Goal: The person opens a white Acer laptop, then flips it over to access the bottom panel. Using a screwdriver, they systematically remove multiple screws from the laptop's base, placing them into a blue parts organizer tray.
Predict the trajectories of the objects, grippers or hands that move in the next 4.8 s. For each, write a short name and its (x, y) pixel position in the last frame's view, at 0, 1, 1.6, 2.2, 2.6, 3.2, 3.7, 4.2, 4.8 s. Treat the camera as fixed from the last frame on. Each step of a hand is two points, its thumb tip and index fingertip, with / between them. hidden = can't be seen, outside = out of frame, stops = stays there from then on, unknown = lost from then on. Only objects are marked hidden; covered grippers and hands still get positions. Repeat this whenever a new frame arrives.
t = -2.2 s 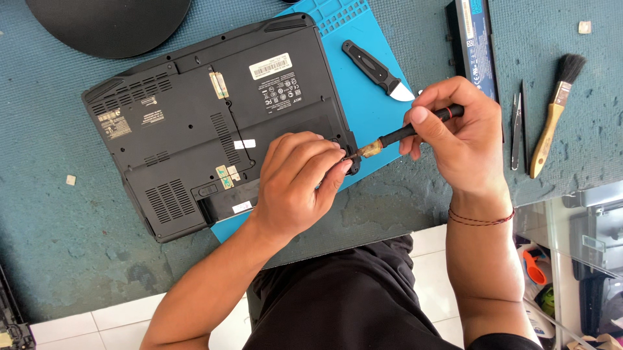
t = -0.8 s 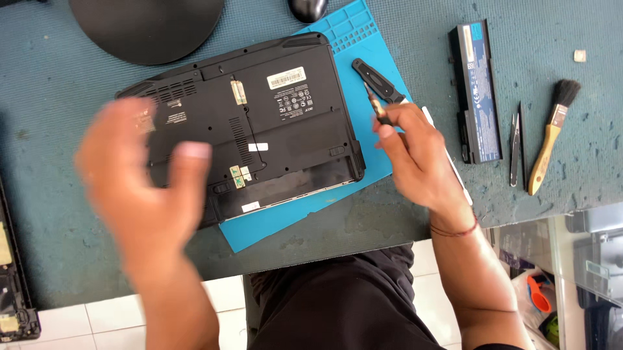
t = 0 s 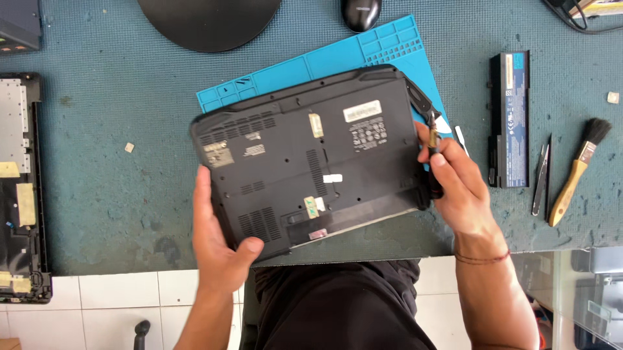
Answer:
Acer laptop with black underside: (311, 165) (327, 164) (329, 160) (327, 161) (311, 173) (304, 164) stops
black and red screwdriver: (434, 156) (446, 114) (446, 142) (441, 145) (424, 127) (404, 118) (410, 112) (412, 111) (413, 116)
left hand: (254, 240)/(202, 171) (260, 189)/(220, 176) (236, 139)/(205, 145) (259, 169)/(226, 121) (244, 211)/(200, 160) (254, 191)/(193, 142) (225, 58)/(224, 65) (234, 37)/(230, 60) (234, 61)/(232, 65)
right hand: (439, 155)/(423, 164) (446, 120)/(447, 128) (442, 144)/(443, 150) (439, 150)/(435, 156) (422, 137)/(413, 145) (405, 124)/(401, 133) (407, 124)/(409, 118) stops

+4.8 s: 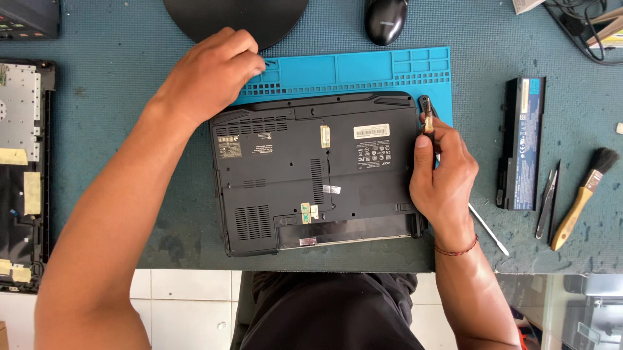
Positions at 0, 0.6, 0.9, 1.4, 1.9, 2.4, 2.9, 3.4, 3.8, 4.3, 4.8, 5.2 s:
black and red screwdriver: (430, 134) (370, 139) (365, 153) (382, 158) (454, 127) (462, 129) (504, 172) (482, 201) (490, 203) (452, 202) (435, 203) (433, 204)
left hand: (255, 64)/(252, 68) (341, 154)/(346, 118) (347, 156)/(345, 145) (358, 145)/(352, 149) (401, 76)/(398, 80) (402, 65)/(412, 60) (384, 234)/(400, 182) (397, 237)/(400, 202) (397, 235)/(397, 205) (397, 232)/(396, 206) (398, 245)/(397, 205) (396, 245)/(396, 206)
right hand: (425, 139)/(425, 132) (364, 141)/(369, 129) (357, 154)/(354, 143) (371, 159)/(370, 145) (447, 125)/(451, 122) (465, 132)/(458, 114) (505, 170)/(541, 144) (471, 206)/(492, 181) (490, 207)/(522, 188) (437, 205)/(456, 190) (430, 214)/(453, 226) (438, 219)/(431, 218)

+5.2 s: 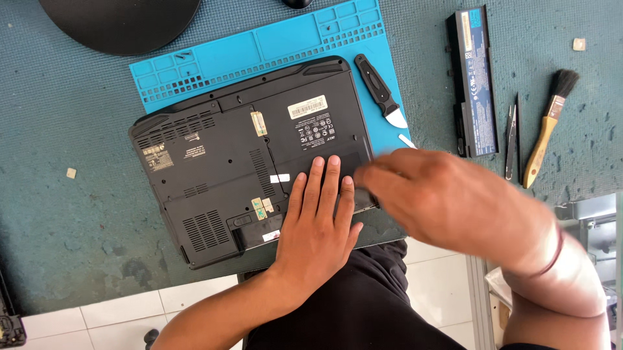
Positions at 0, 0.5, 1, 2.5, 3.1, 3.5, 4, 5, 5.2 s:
black and red screwdriver: (374, 173) (375, 174) hidden hidden (400, 168) (391, 172) (381, 176) (381, 172) (409, 169)
left hand: (358, 220)/(348, 180) (360, 220)/(348, 179) (359, 220)/(349, 178) (342, 181)/(340, 178) (351, 186)/(341, 177) stops
right hand: (380, 188)/(373, 189) (364, 195)/(403, 187) (408, 190)/(387, 193) (389, 180)/(387, 194) (399, 169)/(397, 156) (396, 178)/(395, 196) (394, 186)/(387, 199) (396, 165)/(405, 170) (406, 161)/(412, 148)

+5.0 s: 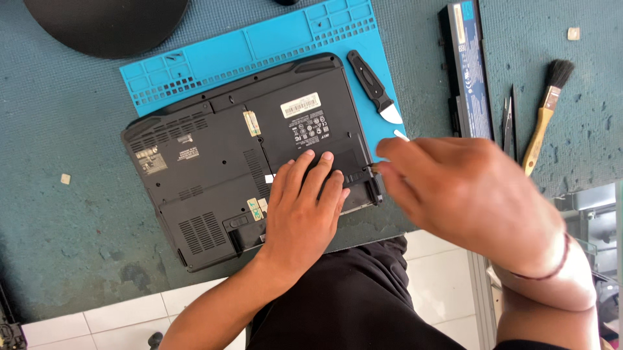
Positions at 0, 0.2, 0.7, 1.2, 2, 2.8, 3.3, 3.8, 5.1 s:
black and red screwdriver: (375, 169) (404, 166) (406, 163) (406, 163) (403, 153) (382, 106) (390, 97) (407, 71) hidden
small black screw: hidden hidden (338, 181) (337, 180) (333, 178) hidden hidden (280, 34) (280, 34)
left hand: (345, 184)/(337, 177) (345, 186)/(336, 173) (333, 184)/(332, 179) (332, 183)/(332, 181) (329, 183)/(329, 181) (265, 82)/(266, 99) (270, 37)/(271, 45) (334, 115)/(325, 64) (353, 129)/(333, 74)
right hand: (390, 162)/(399, 167) (400, 158)/(405, 144) (404, 145)/(415, 132) (402, 153)/(412, 135) (398, 145)/(405, 124) (401, 95)/(402, 100) (402, 91)/(407, 93) (404, 70)/(424, 54) (378, 52)/(371, 54)

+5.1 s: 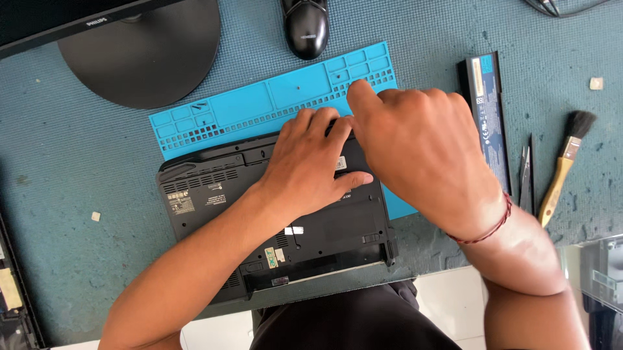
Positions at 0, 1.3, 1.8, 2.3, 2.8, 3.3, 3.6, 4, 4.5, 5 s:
Acer laptop with black underside: (277, 212) (277, 212) (277, 212) (277, 212) (277, 208) (264, 214) (264, 214) (271, 206) stops
black and red screwdriver: hidden hidden (387, 117) (416, 106) (440, 102) (461, 108) (461, 121) (391, 112) hidden hidden
left hand: (366, 180)/(348, 128) (365, 178)/(350, 118) (368, 179)/(350, 122) (368, 181)/(351, 120) (368, 187)/(337, 134) (364, 191)/(329, 144) (363, 187)/(329, 143) (355, 170)/(322, 127) (353, 168)/(328, 130) (356, 174)/(336, 120)
right hand: (393, 120)/(386, 124) (400, 136)/(361, 130) (396, 121)/(381, 102) (413, 93)/(418, 86) (441, 87)/(447, 83) (458, 94)/(468, 96) (447, 104)/(463, 107) (383, 101)/(395, 100) (354, 103)/(389, 110) (372, 108)/(369, 119)

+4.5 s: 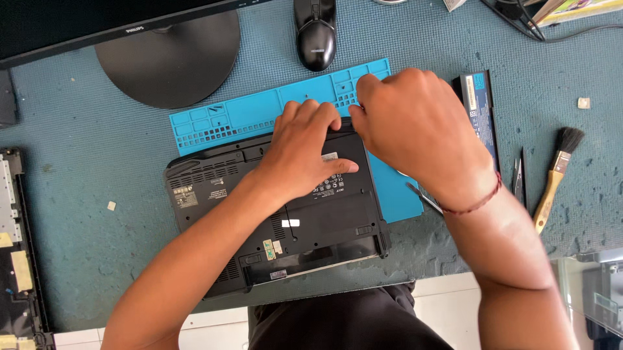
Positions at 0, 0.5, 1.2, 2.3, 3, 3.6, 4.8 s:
left hand: (356, 170)/(333, 133) (358, 176)/(341, 125) (357, 176)/(341, 124) (355, 210)/(334, 140) unknown
right hand: (358, 108)/(389, 116) (374, 114)/(371, 123) (391, 110)/(391, 133) (346, 108)/(370, 106) (353, 112)/(364, 104) (366, 114)/(355, 94) (349, 111)/(364, 111)

